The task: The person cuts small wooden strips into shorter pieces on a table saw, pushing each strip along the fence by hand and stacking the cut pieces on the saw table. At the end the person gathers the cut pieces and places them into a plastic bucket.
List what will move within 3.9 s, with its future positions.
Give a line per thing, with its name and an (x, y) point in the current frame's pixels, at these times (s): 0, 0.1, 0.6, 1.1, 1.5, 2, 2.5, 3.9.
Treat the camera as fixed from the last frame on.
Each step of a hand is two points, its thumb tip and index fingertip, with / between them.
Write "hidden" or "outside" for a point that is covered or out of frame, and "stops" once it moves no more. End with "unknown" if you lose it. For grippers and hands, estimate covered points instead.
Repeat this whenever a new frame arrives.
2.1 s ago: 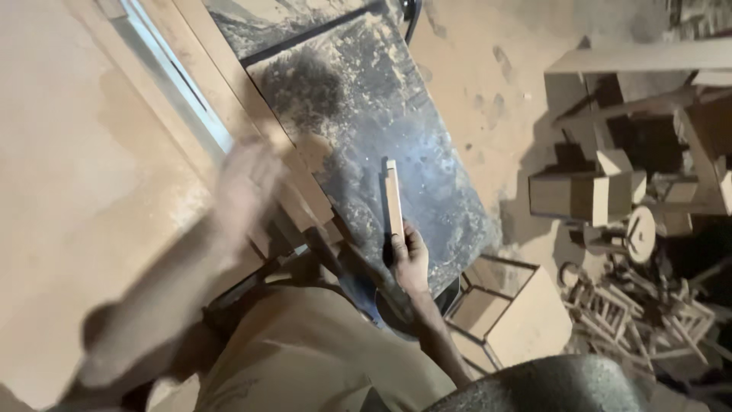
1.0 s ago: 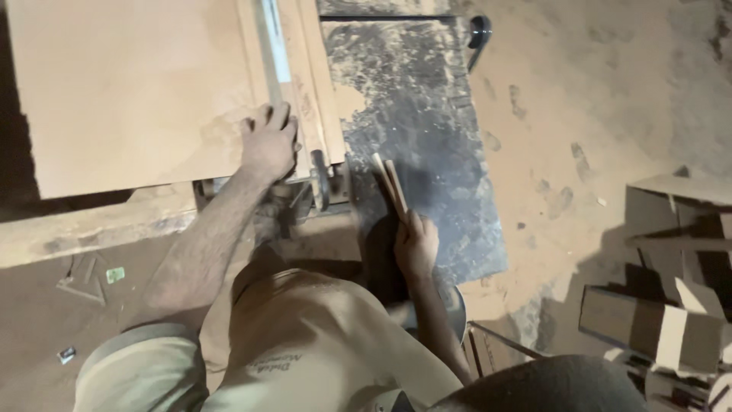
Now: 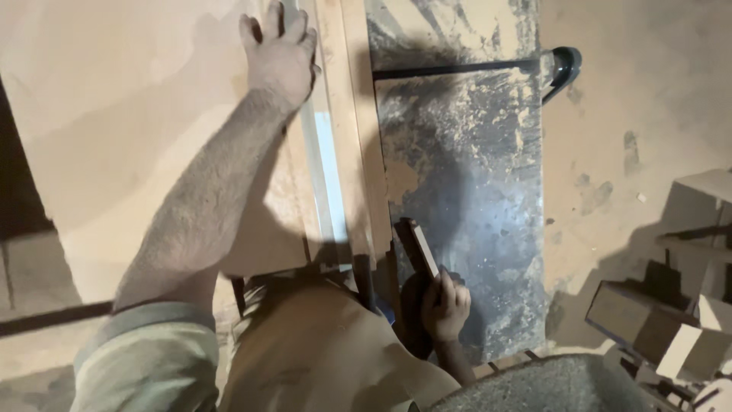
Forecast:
thin wooden strip: (286, 16) outside outside outside hidden hidden hidden hidden
thin wooden strip: (420, 253) (420, 254) (414, 213) (325, 184) (313, 157) (306, 108) (295, 39) hidden
thin wooden strip: (427, 254) (427, 256) (423, 215) (432, 227) (442, 249) (438, 247) (436, 247) (338, 154)
left hand: (309, 67)/(308, 32) (308, 41)/(305, 7) (361, 187)/(371, 164) (325, 187)/(325, 180) (333, 193)/(326, 179) (328, 157)/(324, 127) (320, 95)/(313, 58) (342, 192)/(343, 157)
right hand: (436, 282)/(444, 271) (437, 287)/(444, 276) (396, 235)/(406, 221) (432, 258)/(432, 253) (443, 278)/(450, 265) (441, 279)/(447, 268) (441, 278)/(448, 267) (410, 277)/(428, 261)

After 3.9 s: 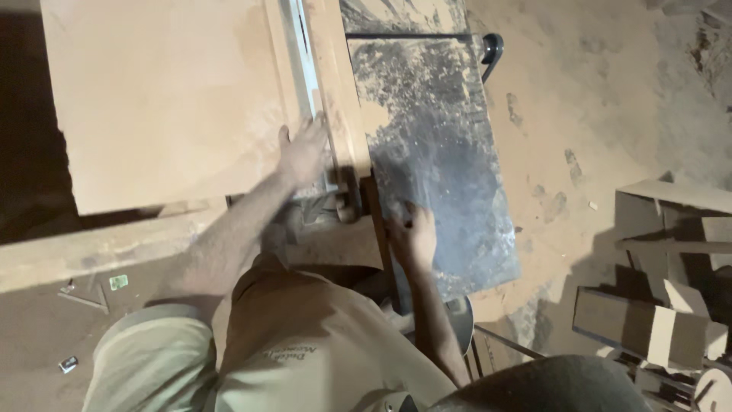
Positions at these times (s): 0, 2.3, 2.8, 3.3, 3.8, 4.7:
blue plastic bucket: (451, 323) (451, 323) (434, 328) (416, 309) stops
left hand: (324, 156)/(324, 124) (301, 147)/(308, 123) (401, 370)/(403, 352) (396, 311)/(388, 293) (384, 294)/(372, 286) (361, 292)/(350, 286)
right hand: (391, 215)/(406, 203) (386, 244)/(406, 237) (391, 374)/(400, 365) (386, 335)/(384, 334) (368, 313)/(360, 313) (365, 312)/(358, 313)

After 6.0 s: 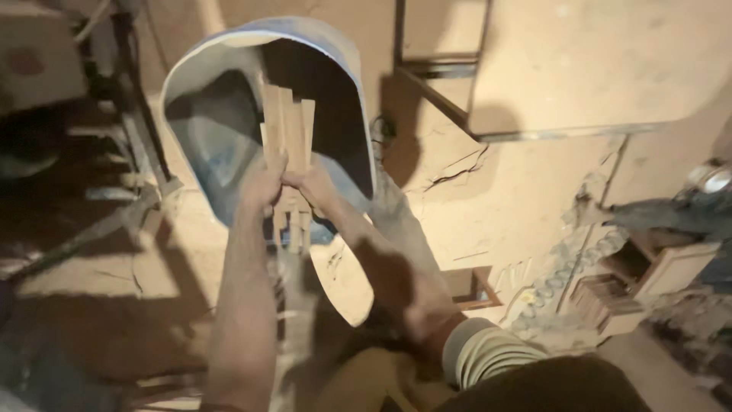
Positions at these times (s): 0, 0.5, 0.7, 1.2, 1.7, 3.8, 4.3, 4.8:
bundle of wooden strips: (288, 154) (304, 374) (225, 404) outside outside hidden hidden outside
left hand: (291, 143)/(289, 154) (290, 391)/(275, 346) outside/(188, 404) outside outside unknown
right hand: (272, 174)/(273, 158) outside/(282, 366) outside/(213, 367) outside outside (256, 210)/(261, 202) (233, 196)/(239, 188) (221, 285)/(226, 273)

